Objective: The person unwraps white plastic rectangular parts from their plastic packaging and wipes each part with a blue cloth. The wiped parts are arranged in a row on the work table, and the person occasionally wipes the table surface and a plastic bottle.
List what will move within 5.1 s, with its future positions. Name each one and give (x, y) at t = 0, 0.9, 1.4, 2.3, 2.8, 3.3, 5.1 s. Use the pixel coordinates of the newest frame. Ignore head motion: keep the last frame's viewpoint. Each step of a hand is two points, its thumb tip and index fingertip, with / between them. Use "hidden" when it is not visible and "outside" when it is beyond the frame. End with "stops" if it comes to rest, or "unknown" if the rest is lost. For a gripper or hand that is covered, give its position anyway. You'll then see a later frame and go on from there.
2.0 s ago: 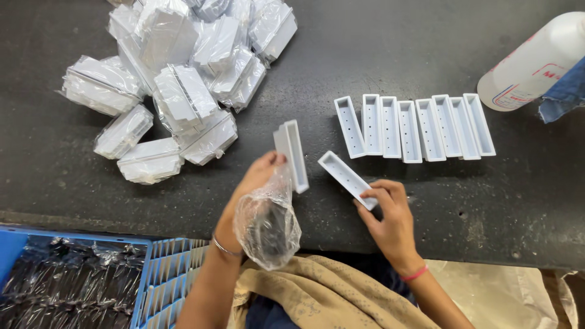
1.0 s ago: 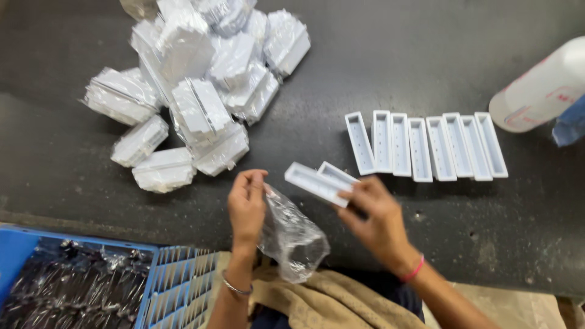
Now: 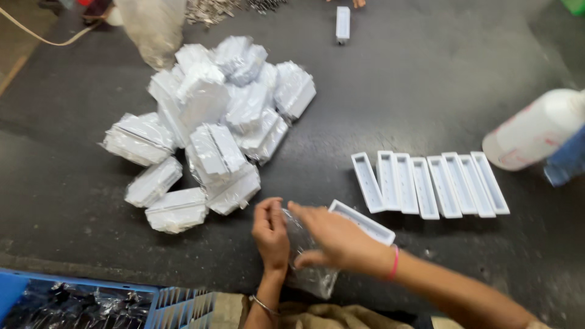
white plastic rectangular part: (363, 223) (363, 223) (363, 223) (363, 223) (363, 223) (368, 211) (331, 166)
blue cloth: (567, 159) (567, 159) (567, 159) (567, 159) (567, 159) (567, 159) outside
left hand: (275, 204)/(279, 201) (413, 285)/(425, 270) (383, 276)/(387, 264) (366, 264)/(372, 254) (388, 241)/(386, 229) (396, 247)/(405, 218) (300, 135)/(305, 125)
right hand: (296, 263)/(288, 200) outside (453, 316)/(445, 307) outside unknown

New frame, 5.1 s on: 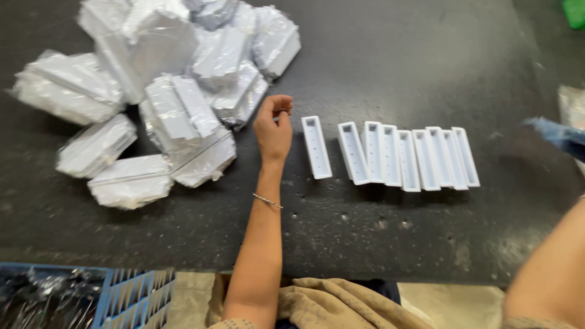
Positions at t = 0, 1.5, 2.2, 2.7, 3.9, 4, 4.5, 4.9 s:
white plastic rectangular part: (316, 147) (305, 186) (300, 206) (298, 204) (310, 209) (309, 209) (308, 201) (307, 195)
blue cloth: (561, 137) hidden (325, 230) (318, 233) (346, 249) (345, 252) (362, 254) (338, 249)
left hand: (283, 111)/(289, 100) (302, 175)/(294, 162) (297, 210)/(292, 189) (293, 208)/(290, 186) (306, 216)/(309, 197) (305, 216)/(309, 198) (295, 198)/(304, 178) (307, 207)/(290, 178)

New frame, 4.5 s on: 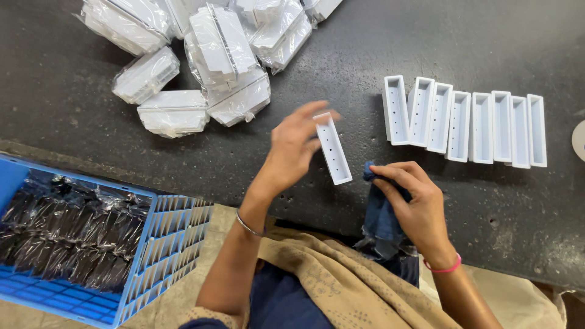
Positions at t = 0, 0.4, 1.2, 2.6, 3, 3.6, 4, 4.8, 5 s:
white plastic rectangular part: (333, 148) (332, 145) (342, 159) (336, 163) (326, 159) (324, 157) (324, 156) (327, 165) (328, 165)
blue cloth: (384, 215) (357, 204) (367, 221) (361, 186) (319, 228) (361, 242) (361, 240) (364, 241) (367, 241)
left hand: (320, 144)/(332, 123) (332, 159)/(318, 126) (340, 171)/(328, 136) (318, 144)/(339, 136) (313, 141)/(338, 134) (306, 137)/(332, 132) (307, 137)/(332, 134) (318, 140)/(334, 133) (318, 141)/(334, 137)
right hand: (376, 183)/(373, 167) (347, 160)/(342, 147) (360, 185)/(354, 172) (355, 149)/(354, 129) (335, 239)/(317, 221) (349, 233)/(336, 215) (349, 231)/(335, 213) (352, 230)/(339, 212) (354, 230)/(342, 212)

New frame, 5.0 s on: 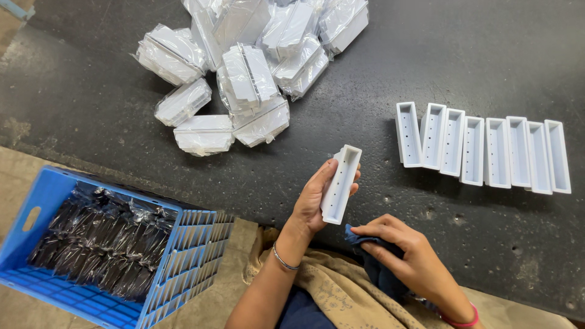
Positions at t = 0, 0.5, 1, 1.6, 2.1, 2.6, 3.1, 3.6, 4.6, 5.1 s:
white plastic rectangular part: (341, 185) (350, 192) (345, 175) (325, 159) (352, 102) (363, 100) outside hidden hidden hidden
white plastic rectangular part: (409, 134) (409, 134) (409, 134) (409, 134) (409, 134) (409, 134) (409, 134) (402, 142) (358, 183) (362, 181)
blue cloth: (379, 261) (406, 227) (362, 217) (436, 254) (462, 255) (458, 255) (458, 251) (457, 255) (369, 236) (414, 236)
left hand: (332, 161)/(348, 158) (341, 166)/(352, 160) (332, 158)/(341, 143) (315, 141)/(335, 136) (341, 101)/(327, 72) (351, 123)/(343, 119) (410, 39)/outside (393, 132)/(381, 134) (354, 169)/(351, 161) (365, 181)/(361, 159)
right hand: (367, 249)/(355, 231) (398, 196)/(395, 176) (359, 211)/(349, 191) (448, 224)/(446, 210) (486, 227)/(489, 219) (480, 226)/(486, 214) (479, 224)/(487, 213) (479, 226)/(485, 216) (368, 204)/(364, 189) (417, 200)/(414, 183)

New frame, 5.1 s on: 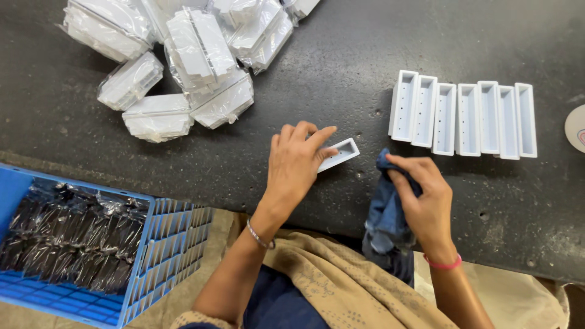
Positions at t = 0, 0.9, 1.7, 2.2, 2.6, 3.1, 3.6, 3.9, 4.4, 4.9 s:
white plastic rectangular part: (331, 156) (321, 142) (322, 135) (324, 136) (332, 151) (333, 159) (314, 145) (315, 141) (314, 155) (317, 147)
blue cloth: (388, 210) (376, 198) (342, 165) (364, 243) (372, 178) (352, 187) (354, 239) (358, 236) (377, 230) (375, 222)
left hand: (336, 155)/(332, 132) (313, 138)/(291, 109) (318, 126)/(306, 104) (327, 127)/(305, 103) (329, 145)/(336, 128) (321, 140)/(338, 128) (296, 126)/(323, 122) (321, 138)/(321, 119) (286, 154)/(315, 146) (326, 153)/(311, 145)
right hand: (390, 173)/(387, 155) (366, 165)/(362, 147) (322, 105)/(321, 95) (353, 210)/(345, 197) (378, 146)/(379, 126) (346, 151)/(343, 128) (343, 217)/(331, 199) (347, 213)/(337, 195) (369, 201)/(363, 184) (371, 189)/(367, 171)

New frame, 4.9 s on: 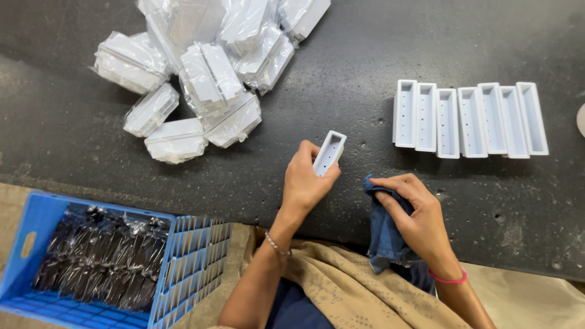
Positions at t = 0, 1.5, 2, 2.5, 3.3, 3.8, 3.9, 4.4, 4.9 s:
white plastic rectangular part: (326, 158) (330, 128) (336, 105) outside outside outside outside outside hidden
white plastic rectangular part: (405, 113) (405, 113) (405, 113) (405, 113) (405, 113) (405, 113) (405, 113) (402, 115) (336, 161)
blue cloth: (387, 227) (407, 221) (408, 222) (408, 218) (406, 220) (406, 220) (406, 220) (405, 224) (397, 224)
left hand: (335, 163)/(320, 157) (348, 146)/(310, 115) (345, 129)/(325, 106) (382, 22)/(359, 1) (369, 74)/(370, 61) (371, 76)/(374, 68) (371, 76)/(374, 69) (403, 98)/(388, 89) (334, 146)/(329, 139)
right hand: (380, 194)/(375, 178) (409, 190)/(410, 176) (409, 185)/(411, 172) (409, 186)/(411, 172) (408, 187)/(411, 174) (408, 188)/(410, 174) (408, 187)/(410, 173) (407, 190)/(409, 177) (400, 186)/(401, 174)

